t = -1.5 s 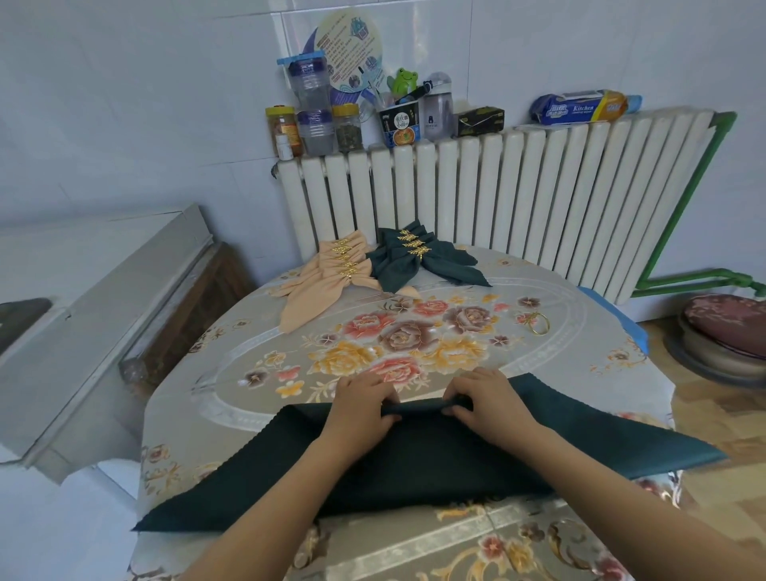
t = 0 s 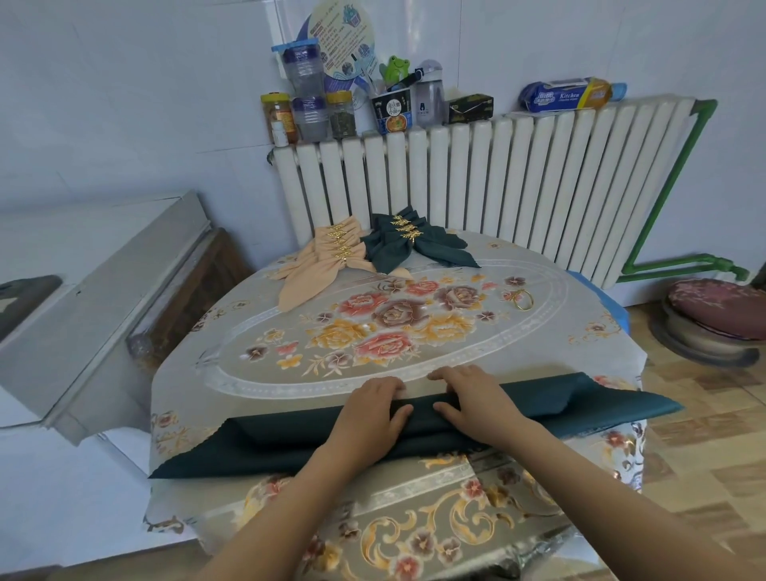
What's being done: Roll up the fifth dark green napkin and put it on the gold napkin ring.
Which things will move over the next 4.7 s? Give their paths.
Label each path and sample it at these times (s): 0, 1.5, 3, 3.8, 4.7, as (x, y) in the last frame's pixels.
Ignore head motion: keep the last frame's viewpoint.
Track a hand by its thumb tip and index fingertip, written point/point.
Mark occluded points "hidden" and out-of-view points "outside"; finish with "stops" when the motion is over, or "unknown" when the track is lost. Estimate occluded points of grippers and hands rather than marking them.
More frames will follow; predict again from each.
dark green cloth napkin: (421, 425) (364, 442) (385, 455) (418, 457) (443, 454)
left hand: (410, 402)/(408, 387) (363, 444)/(344, 418) (401, 476)/(380, 414) (397, 462)/(400, 420) (411, 452)/(420, 415)
right hand: (430, 397)/(428, 377) (361, 446)/(365, 423) (377, 460)/(395, 464) (423, 456)/(447, 457) (454, 424)/(484, 425)

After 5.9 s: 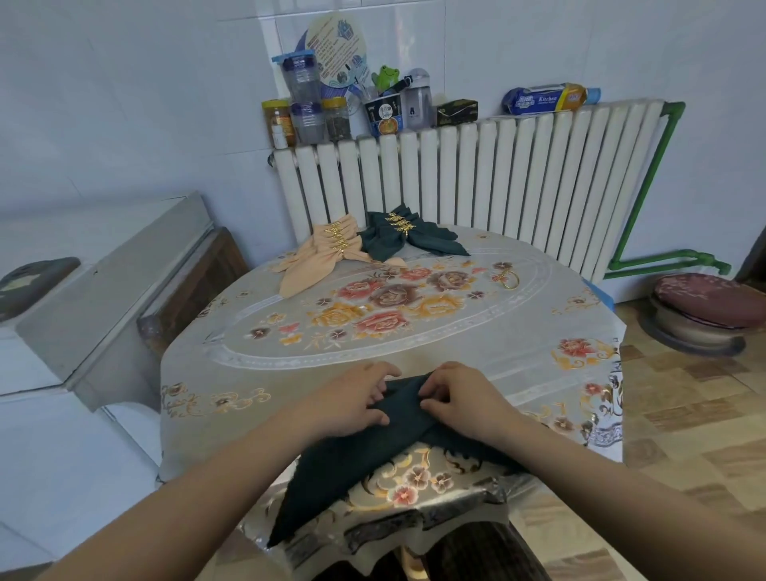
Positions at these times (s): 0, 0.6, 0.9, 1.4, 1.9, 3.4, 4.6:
dark green cloth napkin: (405, 413) (415, 399) (413, 396) (418, 397) (418, 393) (421, 312) (431, 310)
gold leaf napkin ring: (506, 279) (506, 279) (506, 279) (506, 279) (506, 279) (502, 277) (496, 291)
left hand: (393, 415)/(402, 373) (404, 405)/(414, 365) (402, 393)/(409, 359) (410, 385)/(418, 360) (417, 390)/(419, 359) (404, 322)/(409, 305) (404, 321)/(409, 302)
right hand: (423, 398)/(420, 388) (428, 404)/(416, 393) (426, 384)/(417, 376) (425, 400)/(420, 379) (424, 401)/(422, 396) (498, 280)/(513, 271) (482, 306)/(487, 289)

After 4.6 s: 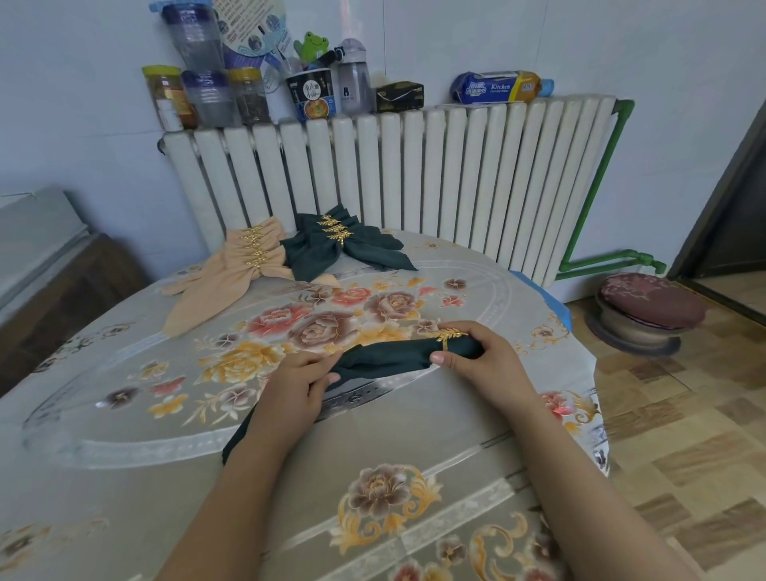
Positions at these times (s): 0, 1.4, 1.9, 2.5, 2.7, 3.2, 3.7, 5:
dark green cloth napkin: (365, 359) (370, 366) (362, 364) (365, 366) (366, 364) (358, 357) (364, 359) (367, 380)
gold leaf napkin ring: (449, 338) (417, 357) (413, 367) (412, 364) (408, 365) (410, 372) (406, 361) (395, 375)
left hand: (330, 373)/(337, 346) (337, 374)/(351, 345) (330, 373)/(341, 346) (337, 374)/(350, 347) (336, 372)/(349, 347) (330, 368)/(337, 343) (343, 369)/(350, 341) (353, 377)/(358, 352)
right hand: (431, 355)/(438, 330) (403, 379)/(410, 342) (411, 376)/(403, 358) (408, 383)/(423, 382) (402, 385)/(428, 373) (399, 388)/(402, 359) (397, 373)/(402, 340) (391, 385)/(392, 361)

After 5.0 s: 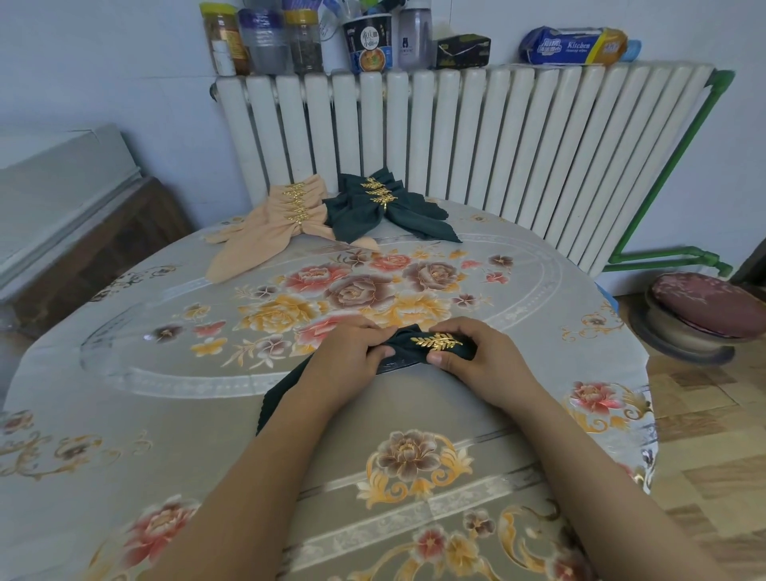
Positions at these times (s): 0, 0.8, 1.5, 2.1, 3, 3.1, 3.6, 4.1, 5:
dark green cloth napkin: (402, 346) (409, 347) (400, 354) (398, 368) (405, 360) (404, 359) (390, 357) (379, 358) (387, 366)
gold leaf napkin ring: (437, 343) (434, 341) (428, 343) (425, 347) (401, 354) (398, 353) (397, 348) (388, 346) (378, 359)
left hand: (389, 341)/(395, 317) (400, 331)/(401, 309) (399, 333)/(411, 317) (410, 342)/(418, 351) (401, 370)/(410, 346) (395, 368)/(405, 342) (373, 345)/(391, 332) (368, 352)/(373, 361) (380, 372)/(382, 343)
right hand: (428, 354)/(431, 330) (417, 350)/(431, 330) (415, 354)/(422, 333) (415, 359)/(413, 336) (429, 353)/(437, 338) (428, 352)/(437, 337) (402, 358)/(389, 333) (385, 347)/(382, 333) (406, 358)/(389, 330)

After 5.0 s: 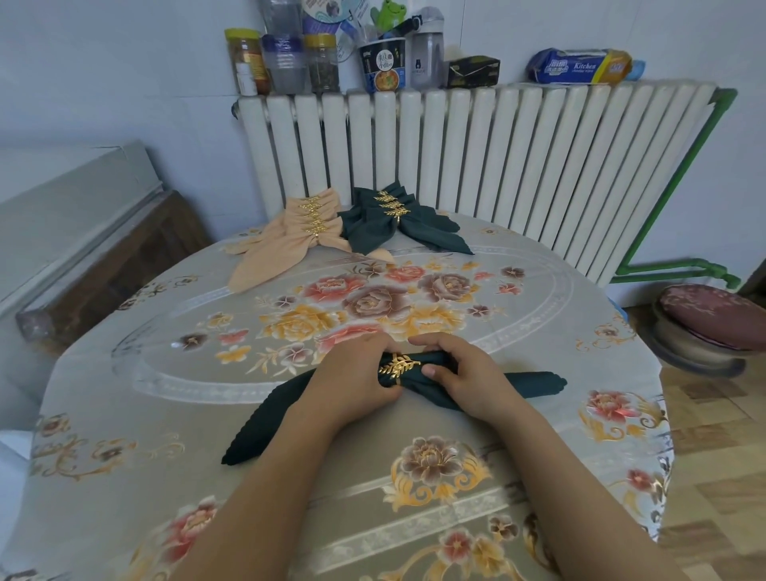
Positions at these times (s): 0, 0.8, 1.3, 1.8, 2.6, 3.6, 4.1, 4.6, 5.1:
dark green cloth napkin: (407, 374) (389, 372) (386, 373) (387, 369) (407, 373) (396, 377) (408, 378) (408, 351) (402, 318)
gold leaf napkin ring: (399, 367) (398, 361) (398, 360) (397, 359) (394, 357) (386, 351) (400, 357) (413, 324) (402, 294)
left hand: (401, 379)/(402, 351) (381, 361)/(387, 358) (384, 352)/(388, 350) (373, 357)/(366, 361) (413, 370)/(407, 328) (406, 355)/(395, 318) (420, 370)/(398, 293) (388, 335)/(391, 330) (362, 285)/(368, 279)
right hand: (425, 366)/(409, 338) (401, 365)/(392, 339) (399, 366)/(393, 339) (396, 367)/(393, 347) (427, 364)/(428, 333) (417, 386)/(419, 403) (425, 346)/(421, 348) (441, 319)/(444, 343) (455, 288)/(442, 279)

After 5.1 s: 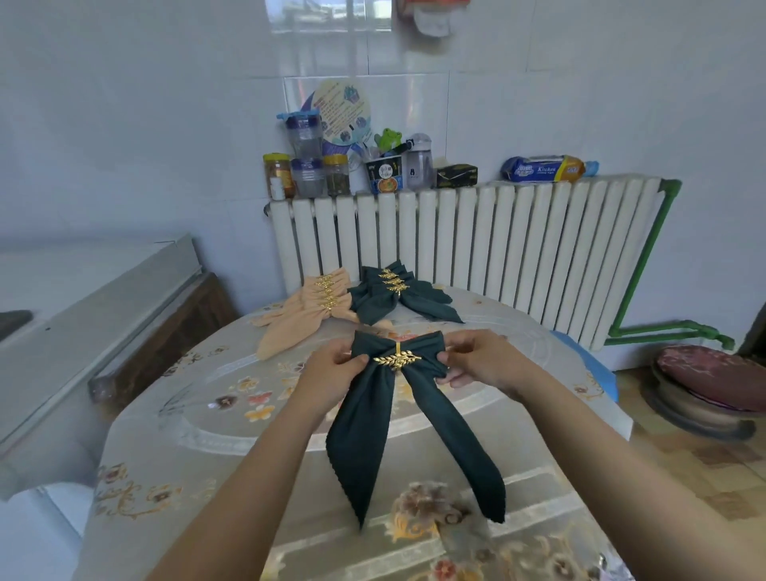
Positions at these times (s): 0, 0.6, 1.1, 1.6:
dark green cloth napkin: (397, 377) (409, 315) (399, 301) (395, 301)
gold leaf napkin ring: (397, 358) (414, 301) (402, 290) (400, 291)
left hand: (366, 352)/(371, 347) (394, 305)/(389, 302) (390, 300)/(385, 288) (388, 295)/(379, 286)
right hand: (438, 353)/(428, 346) (437, 301)/(442, 294) (413, 292)/(422, 282) (413, 293)/(426, 281)

